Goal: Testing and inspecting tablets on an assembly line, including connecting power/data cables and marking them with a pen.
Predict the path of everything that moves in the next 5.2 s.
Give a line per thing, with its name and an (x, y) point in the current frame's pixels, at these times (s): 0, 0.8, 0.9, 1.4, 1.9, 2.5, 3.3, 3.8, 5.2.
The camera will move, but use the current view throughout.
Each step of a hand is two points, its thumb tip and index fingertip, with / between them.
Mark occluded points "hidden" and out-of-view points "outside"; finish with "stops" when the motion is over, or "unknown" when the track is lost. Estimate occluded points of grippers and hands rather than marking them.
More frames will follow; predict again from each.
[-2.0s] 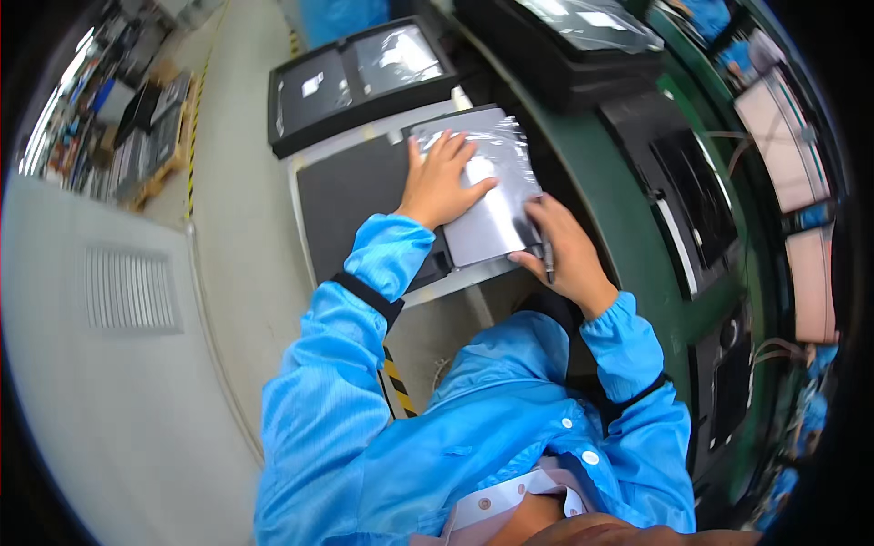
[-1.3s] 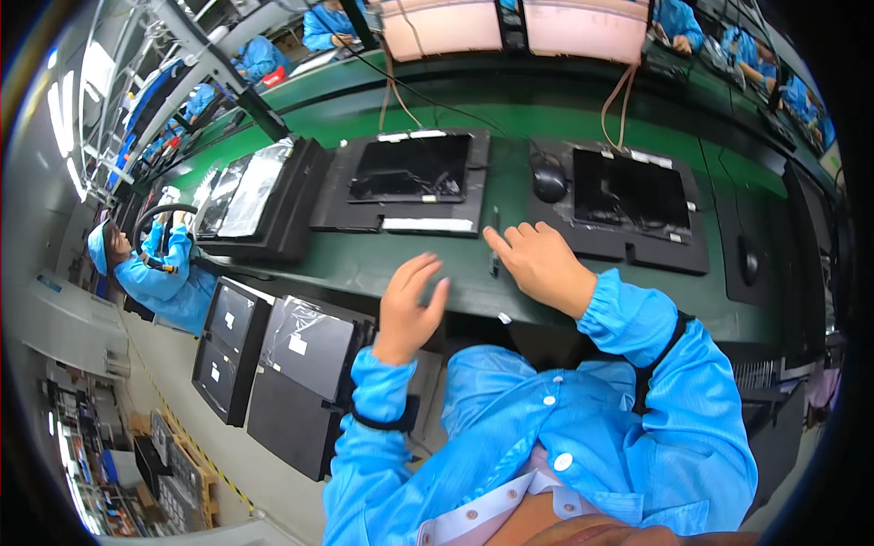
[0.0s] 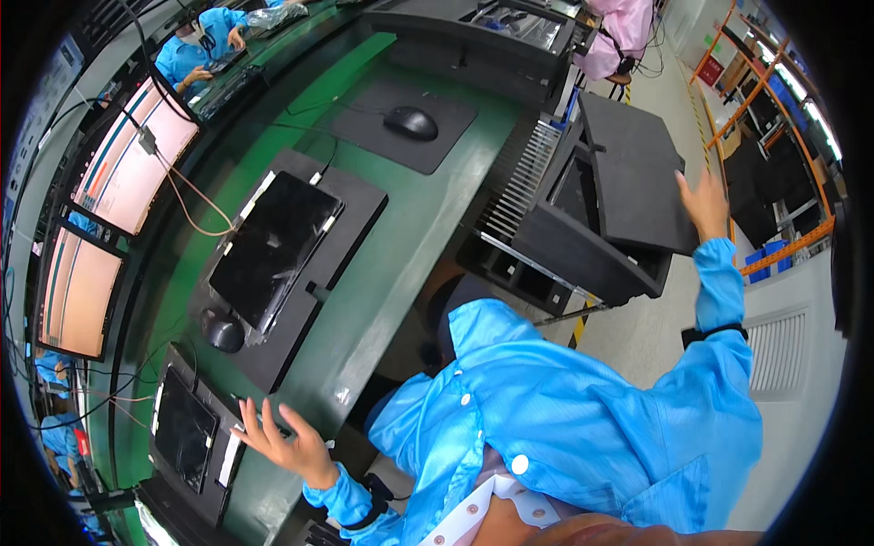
flat black foam lid: (639, 171) (624, 184) (623, 185) (617, 174) (612, 160) stops
stack of black foam trays: (580, 225) (586, 227) (586, 228) (592, 228) (587, 215) (575, 203) stops
left hand: (283, 408)/(268, 397) (535, 228)/(499, 219) (537, 227)/(502, 221) (559, 229)/(515, 220) (556, 219)/(521, 219) (301, 376)/(282, 369) (312, 388)/(287, 381) (313, 382)/(269, 373) (326, 242)/(280, 226)
right hand: (672, 174)/(692, 170) (694, 210)/(677, 205) (688, 208)/(667, 204) (674, 189)/(651, 184) (677, 183)/(661, 178) (395, 246)/(391, 232) (360, 187)/(357, 175) (362, 189)/(358, 177) (323, 174)/(319, 168)

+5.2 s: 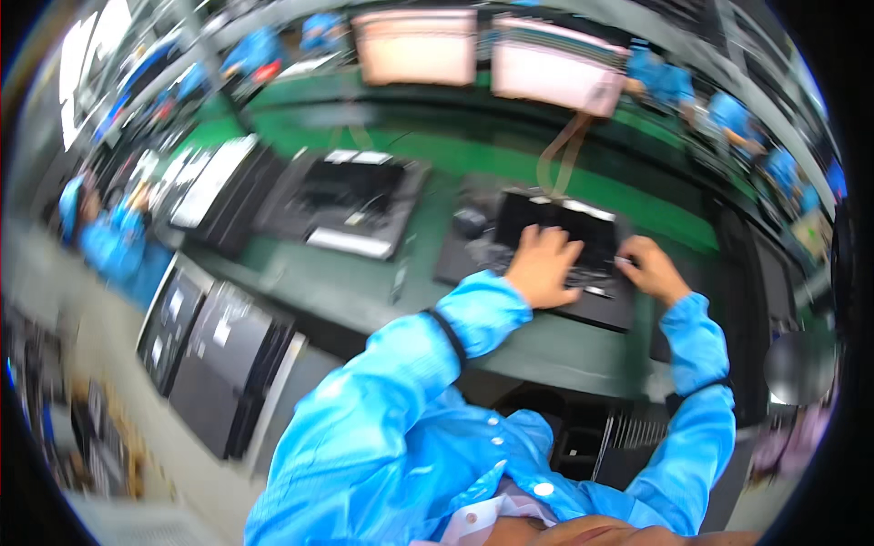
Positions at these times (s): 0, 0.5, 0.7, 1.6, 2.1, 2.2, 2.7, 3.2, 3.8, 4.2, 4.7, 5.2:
grey tablet in plastic film: (557, 242) (429, 227) (214, 355) (204, 399) stops
grey tablet in plastic film: (780, 366) (780, 366) (780, 366) (780, 366) (780, 366) (780, 366) (780, 366) (789, 362) (805, 312) (609, 328) (413, 350) (424, 370)
black cable with silver plug: (621, 258) (619, 288) (618, 300) (618, 300) (618, 300) (618, 300) (618, 300) (618, 300) (618, 300) (612, 303) (606, 307) (475, 357)
left hand: (574, 291)/(575, 245) (415, 277)/(403, 262) (180, 361)/(186, 353) (466, 349)/(469, 343) (496, 340)/(501, 332) (497, 339)/(501, 332) (491, 337)/(494, 332) (488, 335)/(490, 330) (506, 349)/(512, 332) (586, 397)/(585, 336) (378, 367)/(383, 348) (387, 387)/(383, 373)
right hand: (623, 264)/(626, 258) (655, 215)/(655, 187) (607, 203)/(605, 181) (680, 311)/(699, 297) (675, 322)/(686, 304) (675, 323)/(685, 305) (674, 313)/(695, 297) (755, 344)/(768, 323) (823, 280)/(826, 283) (700, 191)/(689, 187) (602, 306)/(601, 296) (483, 365)/(480, 353)

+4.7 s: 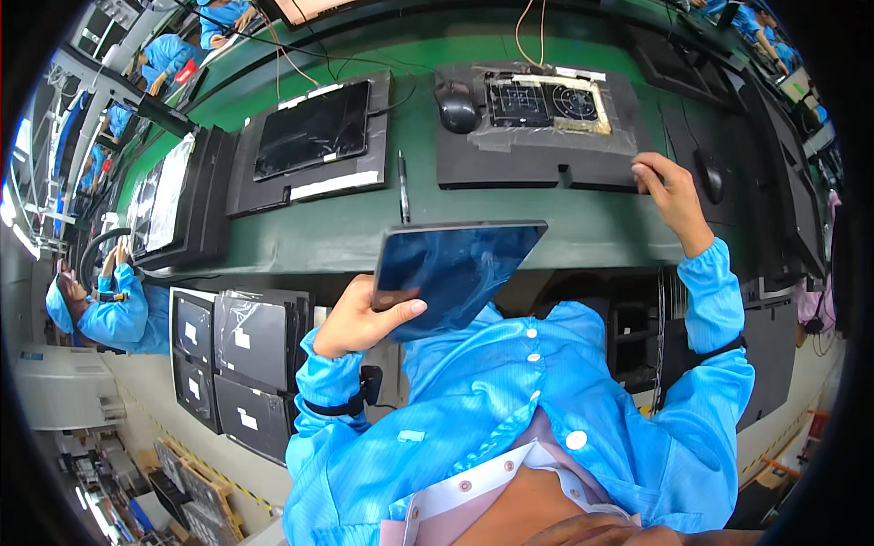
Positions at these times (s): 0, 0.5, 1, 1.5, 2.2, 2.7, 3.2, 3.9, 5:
grey tablet in plastic film: (453, 273) (471, 292) (492, 296) (552, 191) (564, 114) (562, 111) (551, 114) stops
grey tablet in plastic film: (313, 130) (313, 130) (313, 130) (313, 130) (313, 130) (313, 130) (313, 130) (313, 130) (279, 133)
black foam tray: (789, 177) (789, 177) (789, 177) (789, 177) (789, 177) (789, 177) (613, 108) (142, 196) (158, 186)
black cable with silver plug: (638, 171) (526, 259) (545, 265) (629, 122) stops
left hand: (420, 307)/(417, 283) (437, 325)/(426, 310) (460, 321)/(446, 309) (486, 139)/(473, 117) (530, 166)/(511, 136) (517, 154)/(508, 131) (597, 207)/(585, 155) (141, 247)/(135, 252) (254, 207)/(236, 201)
right hand: (636, 169)/(631, 159) (542, 265)/(535, 253) (567, 271)/(562, 262) (646, 168)/(630, 162) (624, 159)/(633, 132) (622, 160)/(629, 135) unknown

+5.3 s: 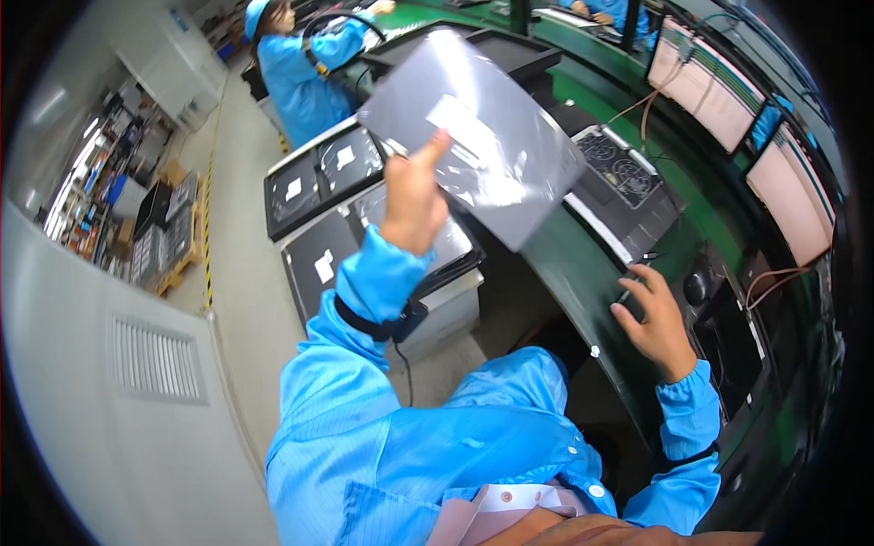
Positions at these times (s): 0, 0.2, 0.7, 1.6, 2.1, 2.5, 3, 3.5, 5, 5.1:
grey tablet in plastic film: (471, 136) (456, 48) (468, 53) stops
grey tablet in plastic film: hidden hidden hidden (749, 254) (749, 254) (749, 254) (739, 230) (725, 221) (566, 207) (565, 209)
black cable with plug: (671, 255) (671, 255) (671, 255) (671, 255) (671, 255) (671, 255) (671, 255) (671, 255) (634, 245) (633, 246)
left hand: (444, 131)/(437, 112) (429, 50)/(436, 44) (627, 255)/(624, 210) (605, 257)/(608, 212) (601, 252)/(607, 210) (622, 260)/(622, 222) (696, 242)/(695, 211) (703, 251)/(698, 216) (538, 222)/(548, 214) (538, 222)/(549, 214)
right hand: (622, 308)/(628, 281) (604, 330)/(611, 305) (685, 279)/(708, 263) (760, 359)/(775, 347) unknown

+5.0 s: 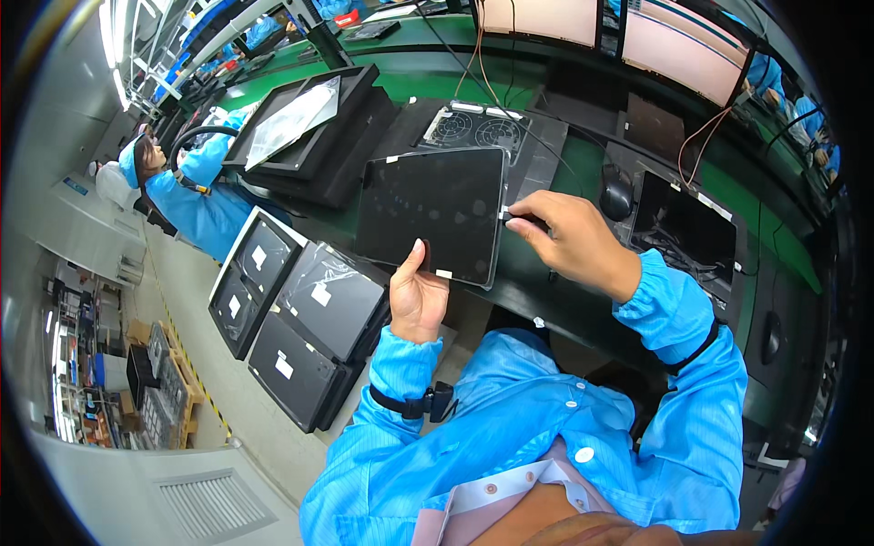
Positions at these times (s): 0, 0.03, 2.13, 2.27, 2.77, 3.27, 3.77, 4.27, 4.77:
grey tablet in plastic film: (432, 214) (432, 217) (482, 150) stops
black foam tray: (608, 112) (608, 112) (566, 98) (566, 95) (610, 65) (729, 148) hidden hidden hidden
black-screened tablet with small labels: (654, 130) (654, 130) (605, 112) (608, 105) (651, 76) (756, 177) hidden hidden hidden
black cable with plug: (507, 216) (507, 217) (547, 165) (547, 165) (547, 165) hidden hidden hidden hidden
left hand: (415, 242)/(421, 229) (415, 242)/(422, 228) (466, 186)/(424, 142) (466, 185)/(423, 141) (465, 183)/(424, 140) (456, 177)/(424, 136) (444, 174)/(414, 135) (452, 176)/(420, 137) (446, 279)/(433, 261)
right hand: (516, 228)/(516, 214) (517, 230)/(517, 215) (615, 125)/(634, 132) (618, 115)/(621, 122) (661, 112)/(676, 116) (756, 256)/(766, 251) unknown

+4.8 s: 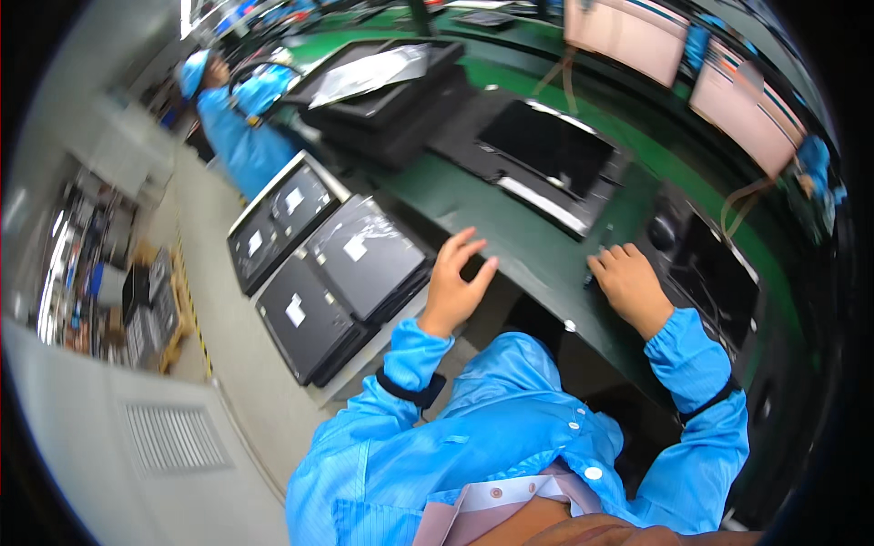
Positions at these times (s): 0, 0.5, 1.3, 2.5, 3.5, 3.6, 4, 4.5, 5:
black marker pen: (598, 257) (572, 236) (350, 255) hidden (397, 298) (375, 310) (385, 239) (408, 236) (518, 277)
grey tablet in plastic film: (370, 74) (370, 74) hidden (362, 75) (325, 285) (327, 286) (340, 283) (341, 282) (357, 233)
black foam tray: (373, 79) (373, 79) hidden (367, 82) (329, 287) stops
left hand: (491, 262)/(482, 241) (372, 329)/(342, 300) (370, 325)/(345, 304) (372, 325)/(341, 304) (300, 388)/(286, 377) (295, 381)/(273, 373) (320, 291)/(307, 292) (303, 288)/(309, 293) (349, 271)/(346, 260)
right hand: (605, 279)/(596, 262) (552, 236)/(558, 234) (331, 264)/(334, 265) (388, 83)/(413, 101) (395, 310)/(367, 275) (383, 329)/(354, 300) (358, 251)/(371, 268) (381, 232)/(383, 243) (489, 260)/(477, 267)

